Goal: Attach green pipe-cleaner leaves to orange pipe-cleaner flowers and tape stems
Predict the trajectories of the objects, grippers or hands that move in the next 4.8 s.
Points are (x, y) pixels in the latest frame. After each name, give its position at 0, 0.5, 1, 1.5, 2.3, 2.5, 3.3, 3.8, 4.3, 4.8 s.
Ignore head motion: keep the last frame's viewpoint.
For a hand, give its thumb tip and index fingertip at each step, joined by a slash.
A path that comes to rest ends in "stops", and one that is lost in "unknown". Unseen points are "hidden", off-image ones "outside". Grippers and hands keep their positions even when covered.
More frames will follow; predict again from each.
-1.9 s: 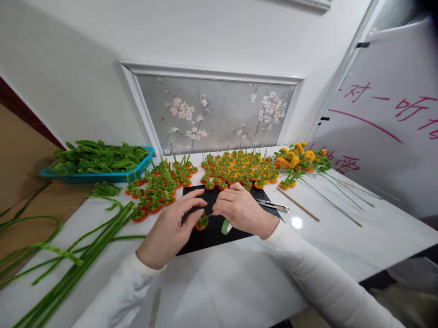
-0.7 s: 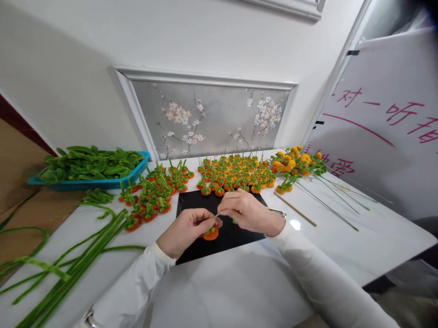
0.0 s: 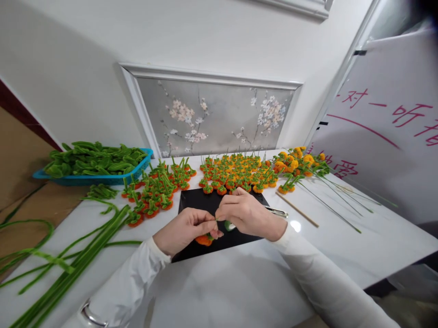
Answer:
orange pipe-cleaner flower with green leaves: (205, 239) (204, 240) (203, 241) (208, 246) (210, 251) (211, 250) (211, 256) (206, 238) (204, 240) (207, 247)
green floral tape roll: (229, 225) hidden hidden hidden (234, 217) (234, 216) (233, 218) (231, 219) (231, 219) hidden
metal thread snips: (276, 211) (276, 211) (276, 211) (276, 211) (265, 202) (250, 248) (218, 237) (269, 213) hidden hidden
left hand: (221, 223)/(219, 236) (220, 229)/(216, 220) (219, 223)/(214, 217) (220, 230)/(216, 216) (220, 226)/(215, 224) (219, 226)/(215, 224) (222, 233)/(216, 234) (215, 217)/(211, 219) (215, 219)/(209, 203) (220, 232)/(217, 208)
right hand: (223, 214)/(218, 221) (221, 220)/(223, 226) (222, 216)/(222, 225) (218, 220)/(219, 225) (273, 206)/(268, 209) (249, 223)/(235, 234) (225, 228)/(225, 246) (269, 219)/(269, 214) (237, 220)/(236, 212) (220, 221)/(222, 227)

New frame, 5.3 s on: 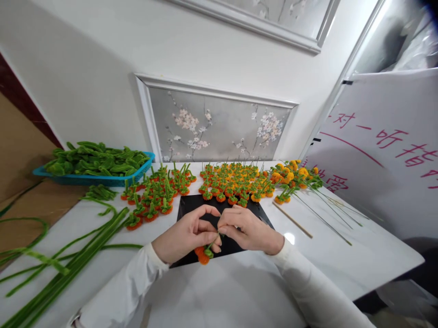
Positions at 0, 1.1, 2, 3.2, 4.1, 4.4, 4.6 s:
orange pipe-cleaner flower with green leaves: (204, 253) (205, 248) (202, 247) (202, 249) (204, 244) (206, 245) (207, 247)
green floral tape roll: hidden (228, 229) (245, 246) stops
right hand: (222, 228)/(221, 235) (224, 214)/(225, 225) (229, 216)/(217, 215) (230, 211)/(226, 222) (229, 215)/(226, 223) (217, 224)/(223, 233) (217, 228)/(222, 234)

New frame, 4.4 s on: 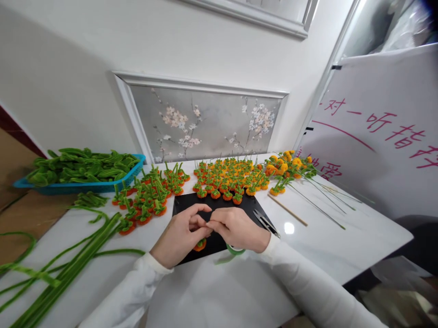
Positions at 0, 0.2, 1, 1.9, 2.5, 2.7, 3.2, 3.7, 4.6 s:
orange pipe-cleaner flower with green leaves: (200, 244) (201, 246) hidden (226, 217) (211, 209) (213, 210) (213, 216) (213, 215) (219, 209)
left hand: (212, 227)/(212, 213) (214, 230)/(215, 215) (202, 212)/(203, 204) (218, 227)/(222, 210) (212, 217)/(211, 211) (212, 217)/(212, 214) (212, 221)/(215, 220) (211, 220)/(214, 215) (208, 209)/(210, 204)
right hand: (210, 223)/(217, 231) (210, 227)/(216, 232) (254, 188)/(255, 191) (233, 201)/(234, 207) (220, 212)/(214, 210) (221, 211)/(213, 208) (220, 214)/(213, 215) (221, 215)/(212, 211) (229, 208)/(224, 206)

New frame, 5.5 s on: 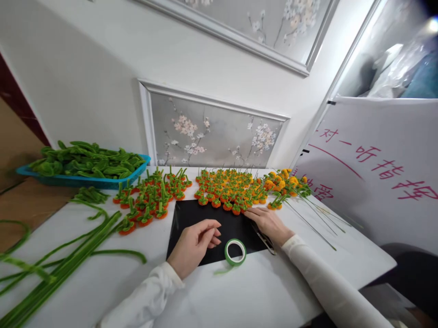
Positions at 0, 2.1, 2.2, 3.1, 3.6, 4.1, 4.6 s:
green floral tape roll: (235, 252) (235, 252) (235, 252) (234, 242) (233, 236) (229, 239) (229, 244)
orange pipe-cleaner flower with green leaves: (127, 227) (130, 230) (137, 230) (207, 228) (211, 228) stops
left hand: (215, 229)/(221, 228) (132, 230)/(129, 226) unknown
right hand: (253, 217)/(243, 213) (228, 221)/(222, 218) (226, 226)/(218, 224) (217, 228)/(210, 221) (222, 220)/(220, 219) (220, 224)/(216, 227) (217, 228)/(218, 231)

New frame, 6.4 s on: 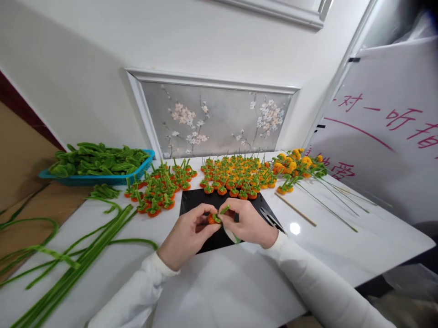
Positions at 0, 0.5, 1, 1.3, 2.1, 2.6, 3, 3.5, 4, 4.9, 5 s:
green floral tape roll: (233, 234) (230, 235) (224, 237) (225, 235) (222, 232) (224, 232) (220, 231) (214, 224) (233, 221) hidden hidden
orange pipe-cleaner flower with green leaves: (214, 219) (213, 231) (214, 219) (214, 222) (212, 222) (208, 218) (208, 220) (195, 225) (197, 228) (202, 242) (203, 241)
left hand: (219, 225)/(219, 215) (215, 224)/(218, 226) (213, 215)/(213, 205) (216, 216)/(212, 211) (212, 212)/(214, 216) (216, 223)/(217, 218) (218, 224)/(215, 226) (208, 225)/(202, 226) (210, 227)/(202, 228) (210, 231)/(210, 239) (210, 230)/(209, 239)
right hand: (222, 217)/(220, 219) (220, 222)/(216, 228) (221, 218)/(220, 220) (220, 219)/(220, 221) (219, 217)/(217, 221) (216, 219)/(216, 222) (217, 221)/(213, 219) (218, 240)/(217, 234) (232, 234)/(240, 228) (211, 234)/(207, 231) (212, 232)/(208, 233)

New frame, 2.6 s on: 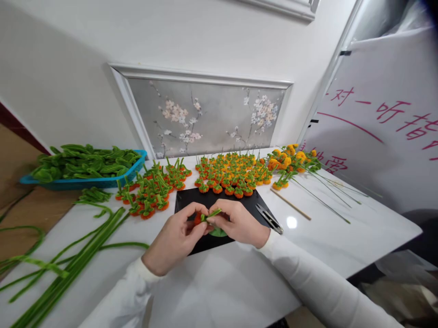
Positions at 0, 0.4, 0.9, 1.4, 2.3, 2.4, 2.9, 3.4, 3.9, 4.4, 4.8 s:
green floral tape roll: (218, 232) (215, 231) (209, 225) (228, 220) hidden hidden hidden hidden hidden hidden hidden
orange pipe-cleaner flower with green leaves: (202, 219) (202, 221) (189, 227) (191, 230) (196, 244) (196, 242) (198, 225) (204, 229) (203, 232) (206, 235) (205, 238)
left hand: (210, 224)/(210, 218) (212, 225)/(209, 226) (201, 227)/(195, 228) (203, 228)/(196, 230) (204, 232)/(204, 240) (204, 231)/(204, 240) (209, 233)/(207, 224) (208, 227)/(211, 224) (207, 227)/(206, 229) (211, 232)/(209, 228) (209, 234)/(209, 218)
right hand: (210, 219)/(210, 223) (212, 221)/(207, 219) (213, 241)/(212, 234) (227, 233)/(235, 227) (205, 235)/(200, 232) (206, 233)/(202, 234) (213, 226)/(209, 227) (215, 225)/(211, 227) (210, 229)/(208, 223) (214, 230)/(206, 226) (214, 228)/(209, 237)

